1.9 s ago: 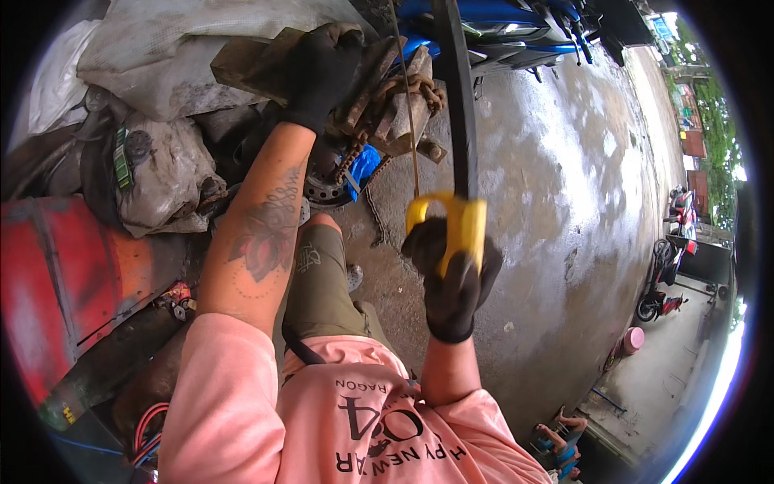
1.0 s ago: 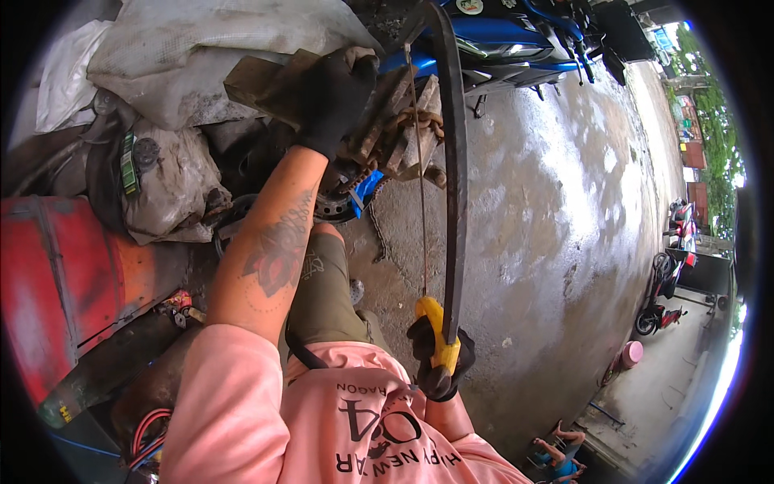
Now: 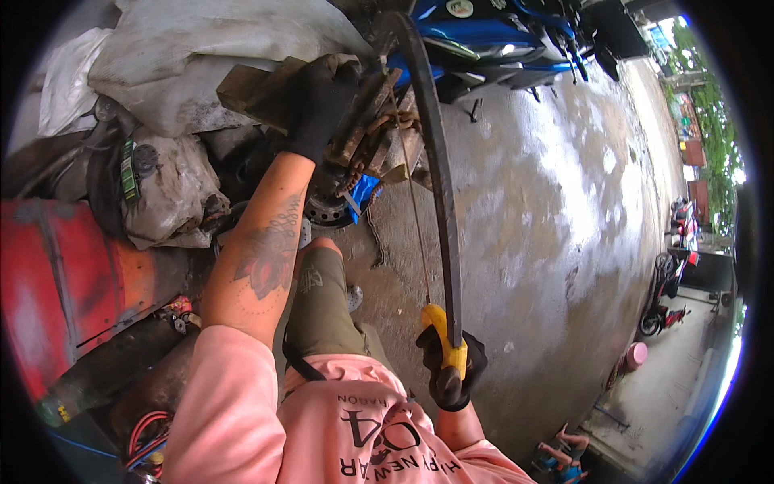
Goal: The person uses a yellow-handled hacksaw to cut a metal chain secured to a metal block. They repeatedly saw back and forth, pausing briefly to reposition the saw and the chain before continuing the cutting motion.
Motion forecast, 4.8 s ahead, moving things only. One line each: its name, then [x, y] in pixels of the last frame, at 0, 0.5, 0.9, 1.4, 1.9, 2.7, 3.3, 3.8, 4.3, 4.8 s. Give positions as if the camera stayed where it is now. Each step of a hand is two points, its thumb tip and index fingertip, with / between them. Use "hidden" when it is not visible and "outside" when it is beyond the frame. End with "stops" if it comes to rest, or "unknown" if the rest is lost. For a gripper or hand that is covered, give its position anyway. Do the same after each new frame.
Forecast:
yellow-handled hacksaw: [441, 206] [447, 125] [451, 112] [496, 125] [423, 135] [421, 103] [429, 82] [294, 112] [309, 131] [322, 120]
left hand: [352, 65]/[354, 67] [357, 62]/[354, 66] [356, 61]/[354, 65] [353, 59]/[354, 60] [340, 60]/[342, 59] [372, 135]/[359, 125] [372, 134]/[360, 121] [266, 115]/[284, 83] [333, 55]/[338, 29] [343, 46]/[352, 28]
right hand: [439, 357]/[429, 349] [442, 273]/[419, 266] [461, 269]/[423, 255] [491, 296]/[451, 257] [452, 299]/[420, 293] [432, 271]/[409, 262] [431, 256]/[402, 247] [357, 290]/[389, 252] [336, 290]/[367, 258] [339, 281]/[364, 250]

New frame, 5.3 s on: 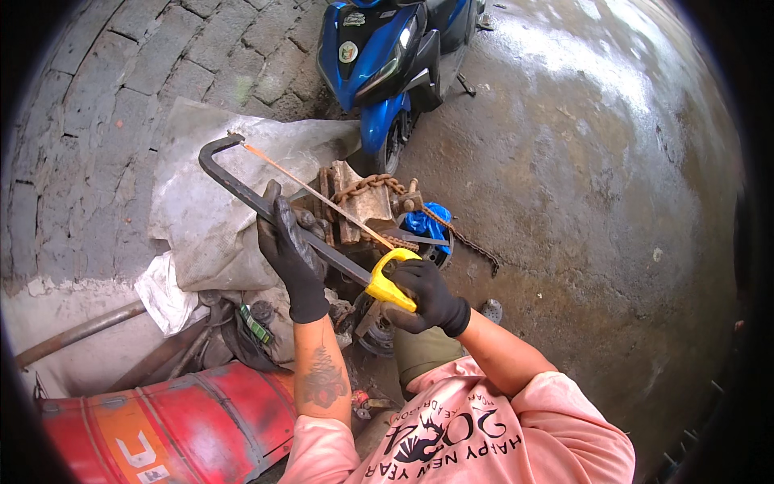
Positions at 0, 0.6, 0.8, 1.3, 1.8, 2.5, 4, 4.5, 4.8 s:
yellow-handled hacksaw: [302, 234] [317, 246] [320, 247] [352, 225] [364, 208] [322, 170] [382, 221] [364, 205] [314, 169]
left hand: [278, 203]/[273, 183] [288, 210]/[289, 188] [293, 209]/[294, 190] [322, 217]/[315, 202] [331, 204]/[319, 192] [332, 206]/[316, 194] stops
right hand: [383, 313]/[387, 288] [392, 323]/[390, 293] [391, 322]/[396, 298] [423, 323]/[418, 310] [438, 313]/[444, 309] [383, 264]/[400, 268] [456, 335]/[462, 331] [444, 307]/[451, 312] [403, 253]/[405, 238]

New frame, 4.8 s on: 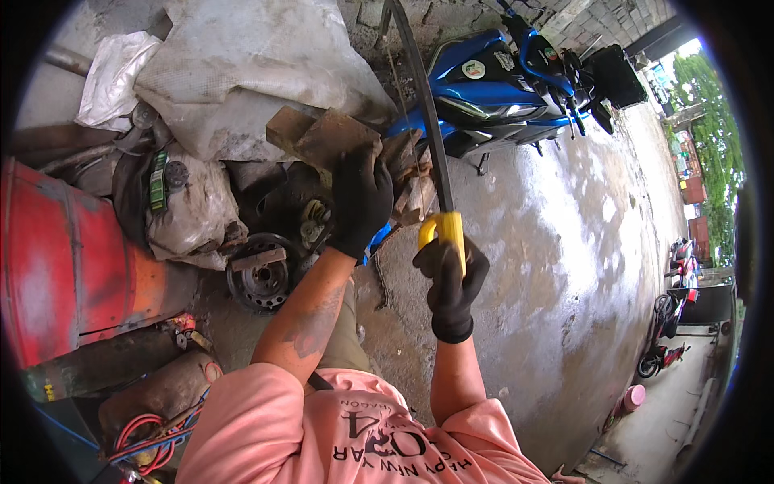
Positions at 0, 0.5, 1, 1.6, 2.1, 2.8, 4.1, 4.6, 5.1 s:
yellow-handled hacksaw: [434, 136] [440, 148] [439, 154] [444, 142] [428, 204] [371, 233] [421, 206] [438, 154] [400, 192]
left hand: [378, 163]/[379, 145] [379, 165]/[379, 147] [377, 164]/[381, 147] [374, 164]/[373, 140] [377, 166]/[376, 144] [370, 151]/[370, 140] [374, 154]/[375, 141] [378, 157]/[374, 141] [357, 155]/[351, 142]
right hand: [442, 270]/[442, 257] [451, 265]/[435, 275] [451, 278]/[435, 283] [442, 281]/[419, 275] [431, 338]/[418, 332] [376, 368]/[396, 348] [415, 326]/[414, 323] [424, 274]/[418, 278] [399, 306]/[417, 288]

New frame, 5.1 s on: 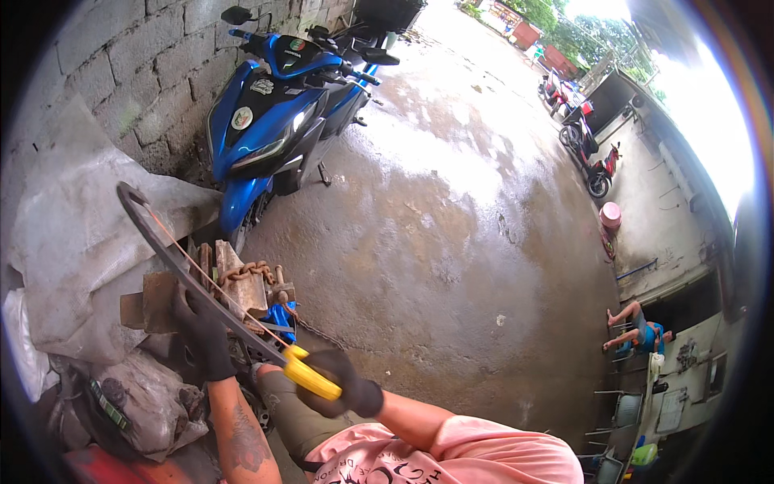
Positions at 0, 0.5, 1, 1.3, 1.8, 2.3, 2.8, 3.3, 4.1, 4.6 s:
yellow-handled hacksaw: [218, 311] [180, 291] [221, 206] [226, 262] [226, 275] [258, 310] [247, 322] [247, 332] [188, 283] [191, 298]
right hand: [293, 391]/[291, 370] [257, 375]/[250, 353] [273, 348]/[270, 339] [304, 379]/[302, 375] [300, 379]/[297, 374] [338, 409]/[334, 406] [322, 407]/[321, 402] [330, 416]/[332, 413] [273, 385]/[269, 370] [280, 392]/[277, 382]

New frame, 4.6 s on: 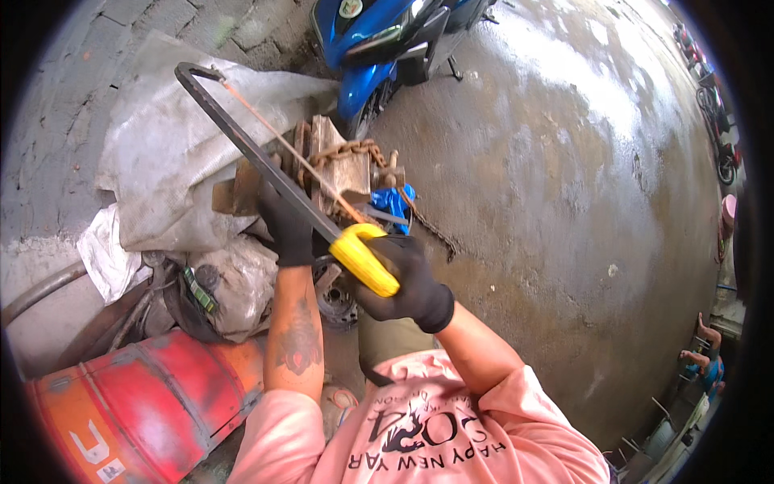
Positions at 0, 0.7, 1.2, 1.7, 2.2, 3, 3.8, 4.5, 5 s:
yellow-handled hacksaw: [281, 181] [338, 262] [323, 227] [289, 194] [279, 177] [312, 207] [329, 243] [271, 185] [276, 183]
right hand: [369, 293]/[367, 281] [416, 344]/[419, 333] [408, 322]/[408, 312] [389, 308]/[389, 290] [374, 285]/[375, 276] [397, 301]/[398, 293] [417, 349]/[413, 339] [361, 284]/[357, 270] [340, 304]/[339, 273]

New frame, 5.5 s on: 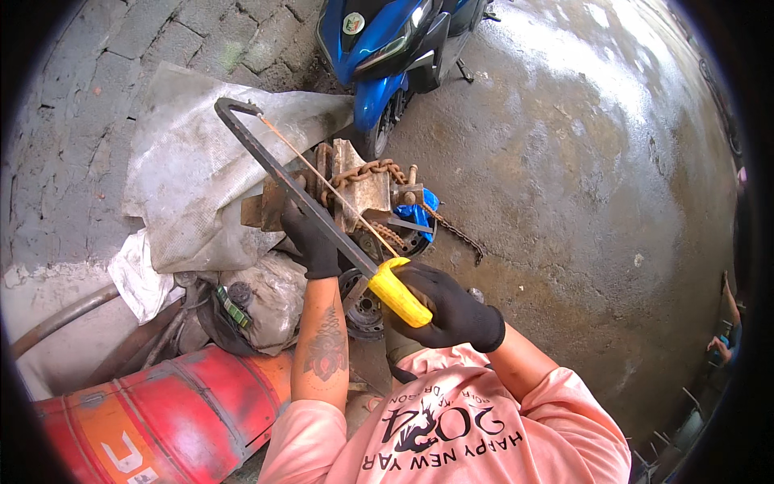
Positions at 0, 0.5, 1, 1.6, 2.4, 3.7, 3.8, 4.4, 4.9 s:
yellow-handled hacksaw: [314, 212] [359, 281] [295, 209] [266, 206] [283, 196] [351, 262] [307, 207] [346, 228] [402, 260]
left hand: [299, 189]/[299, 178] [299, 194]/[298, 180] [305, 199]/[303, 186] [303, 197]/[300, 181] [314, 209]/[308, 194] [295, 169]/[305, 160] [295, 169]/[301, 161] [291, 176]/[299, 168] [298, 174]/[305, 173]
right hand: [391, 324]/[384, 286] [435, 366]/[431, 355] [377, 298]/[370, 266] [364, 303]/[359, 273] [355, 312]/[356, 287] [420, 348]/[421, 333] [372, 304]/[369, 282] [397, 324]/[406, 311] [438, 367]/[443, 360]

